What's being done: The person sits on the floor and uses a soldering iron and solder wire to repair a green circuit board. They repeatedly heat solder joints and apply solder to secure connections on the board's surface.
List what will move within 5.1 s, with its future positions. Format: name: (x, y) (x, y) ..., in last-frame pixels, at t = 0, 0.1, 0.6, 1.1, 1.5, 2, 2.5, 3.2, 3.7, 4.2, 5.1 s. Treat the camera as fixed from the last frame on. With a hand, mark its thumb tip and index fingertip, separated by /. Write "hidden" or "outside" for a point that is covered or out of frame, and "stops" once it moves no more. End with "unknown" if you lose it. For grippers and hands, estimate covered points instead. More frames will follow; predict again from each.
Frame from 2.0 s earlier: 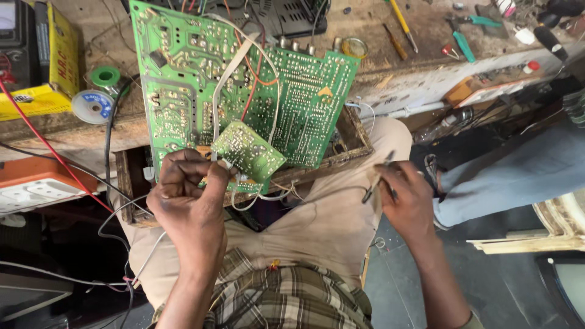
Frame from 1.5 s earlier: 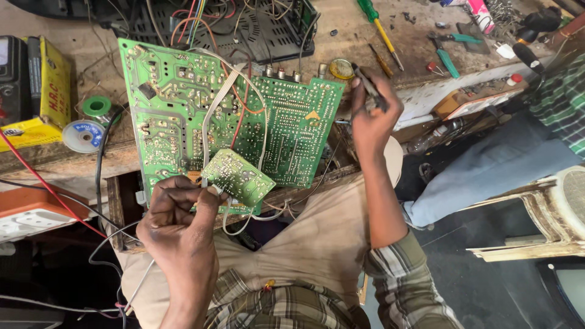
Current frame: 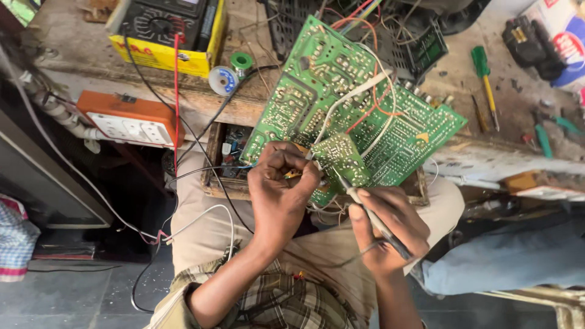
small green circuit board: (341, 160) (342, 160) (343, 161) (341, 159) (342, 162) (343, 160) (344, 160) (347, 160) (347, 165) (346, 168) (339, 176)
pen-shaped multimeter probe with black lead: (373, 217) (370, 213) (371, 211) (373, 210) (373, 211) (370, 211) (370, 214) (372, 212) (385, 215) (381, 210) (362, 218)
right hand: (353, 202)/(364, 189) (349, 197)/(359, 184) (346, 196)/(354, 183) (347, 199)/(357, 185) (349, 200)/(358, 186) (347, 201)/(358, 185) (347, 201)/(357, 187) (348, 204)/(363, 184) (369, 209)/(376, 185) (369, 186)/(380, 168) (346, 196)/(363, 188)

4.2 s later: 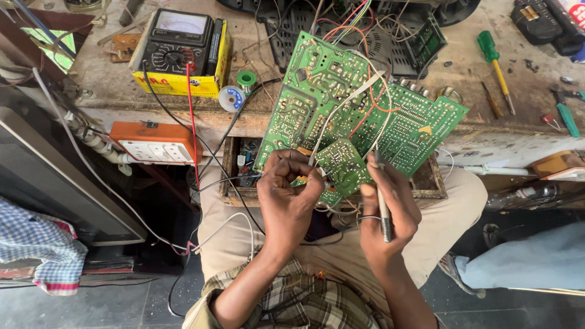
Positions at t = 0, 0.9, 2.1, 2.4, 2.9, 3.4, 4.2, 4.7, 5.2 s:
small green circuit board: (343, 166) (337, 175) (332, 175) (332, 175) (339, 177) (338, 185) (305, 197) (306, 199) (324, 193)
pen-shaped multimeter probe with black lead: (383, 203) (365, 213) (361, 214) (360, 214) (408, 251) (440, 265) stops
left hand: (317, 173)/(313, 174) (316, 177)/(312, 177) (313, 174)/(307, 176) (314, 172)/(308, 173) (317, 172)/(314, 172) (318, 179)/(313, 176) (286, 194)/(275, 188) (286, 189)/(273, 180) (307, 184)/(296, 183)
right hand: (365, 181)/(373, 162) (346, 193)/(360, 183) (339, 195)/(354, 185) (343, 198)/(353, 186) (413, 251)/(407, 219) outside outside outside outside

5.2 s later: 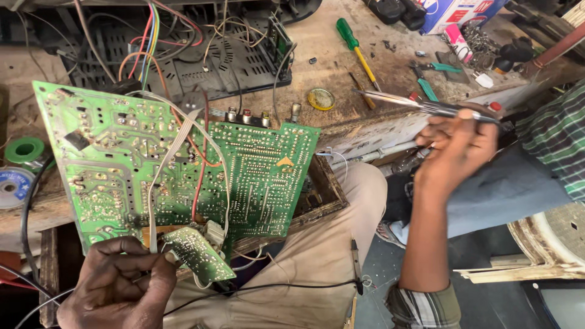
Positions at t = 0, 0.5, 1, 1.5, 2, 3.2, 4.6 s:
small green circuit board: (198, 255) (191, 261) (195, 257) (192, 259) (194, 260) (181, 254) (159, 272)
soldering iron with black handle: (431, 108) (368, 106) (416, 96) (412, 89) (401, 90) hidden hidden
left hand: (170, 257)/(154, 261) (162, 264)/(138, 263) (154, 263)/(130, 251) (163, 257)/(131, 254) (164, 260)/(146, 263) (150, 262)/(144, 264) (139, 279)/(130, 289)
right hand: (469, 112)/(463, 111) (405, 109)/(402, 108) (445, 103)/(439, 107) (440, 93)/(433, 101) (435, 92)/(430, 100) unknown

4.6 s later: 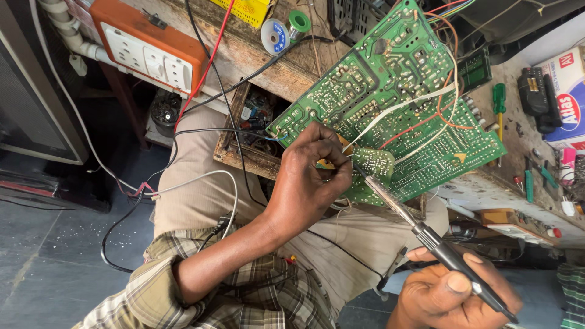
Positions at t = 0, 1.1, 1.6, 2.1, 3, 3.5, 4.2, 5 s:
small green circuit board: (371, 175) (370, 173) (370, 176) (370, 179) (376, 183) (371, 181) (367, 187) (363, 181)
soldering iron with black handle: (428, 237) (427, 240) (482, 246) (445, 225) (418, 201) (420, 210) (414, 216) (408, 217)
green spool of solder wire: (298, 24) (298, 24) (298, 24) (298, 24) (298, 24) (298, 24) (305, 22) (299, 194)
left hand: (346, 169)/(338, 170) (347, 169)/(339, 168) (346, 169)/(338, 168) (349, 169)/(347, 169) (362, 168)/(358, 164) (367, 152)/(357, 139) (318, 29)/(313, 0) (314, 189)/(314, 194)
right hand: (468, 275)/(478, 261) (466, 283)/(482, 268) (516, 294)/(498, 277) (437, 265)/(461, 259) (363, 213)/(408, 216) (361, 214)/(409, 223) (355, 216)/(400, 228) (351, 211)/(392, 221)

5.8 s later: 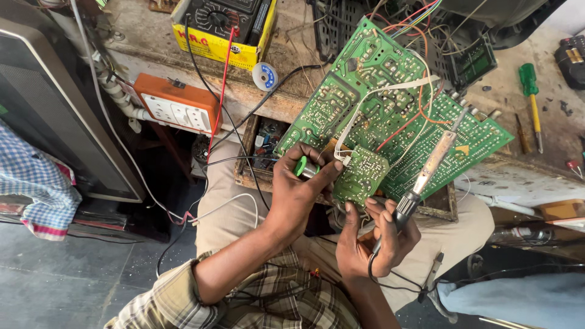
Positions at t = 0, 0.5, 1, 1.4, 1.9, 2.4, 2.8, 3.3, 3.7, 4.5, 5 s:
soldering iron with black handle: (410, 201) (410, 197) (411, 197) (409, 195) (407, 193) (407, 193) (407, 193) (404, 190) (398, 182) (408, 164) (452, 207)
green spool of solder wire: (308, 169) (310, 167) (313, 167) (315, 184) (330, 193) (330, 192) (331, 193) (313, 199) (317, 194) (309, 190) (315, 185)
left hand: (337, 165)/(322, 164) (339, 165)/(325, 164) (338, 171)/(329, 170) (337, 173)/(333, 162) (338, 189)/(345, 164) (338, 187)/(347, 162) (339, 190)/(346, 162) (334, 202)/(327, 191) (337, 201)/(333, 193) (331, 181)/(323, 181) (331, 171)/(323, 170)
right hand: (355, 205)/(389, 209) (354, 203)/(389, 206) (355, 203)/(388, 205) (353, 201)/(389, 204) (354, 201)/(386, 203) (354, 200)/(388, 203) (355, 199)/(387, 203) (354, 198)/(382, 201) (361, 196)/(371, 195) (383, 194)/(404, 180) (495, 236)/(489, 223)

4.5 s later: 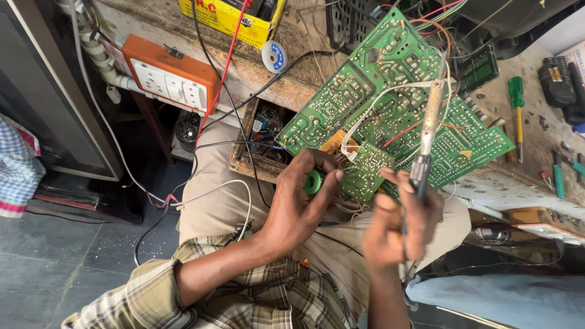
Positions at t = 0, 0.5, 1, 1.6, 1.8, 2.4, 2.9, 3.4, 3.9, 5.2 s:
small green circuit board: (367, 173) (363, 166) stops
soldering iron with black handle: (420, 166) (455, 213) (440, 205) (433, 202) (430, 201) (433, 200) (430, 203) (443, 203) (442, 199) (436, 203)
green spool of solder wire: (314, 183) (319, 177) (326, 178) (328, 174) (329, 175) (329, 174) (328, 173) (328, 174) (332, 176) (333, 175)
left hand: (339, 175)/(331, 174) (341, 165)/(333, 163) (342, 167)/(334, 159) (341, 167)/(335, 158) (341, 166)/(336, 157) (341, 167)/(337, 156) (341, 164)/(334, 156) (342, 164)/(336, 157) (344, 165)/(339, 157) (344, 164)/(341, 156)
right hand: (389, 194)/(415, 182) (498, 245)/(488, 232) (478, 228)/(472, 217) (467, 227)/(471, 215) (464, 226)/(468, 215) (468, 224)/(470, 215) (466, 231)/(478, 216) (483, 232)/(496, 215) (482, 216)/(478, 212) (471, 226)/(479, 215)

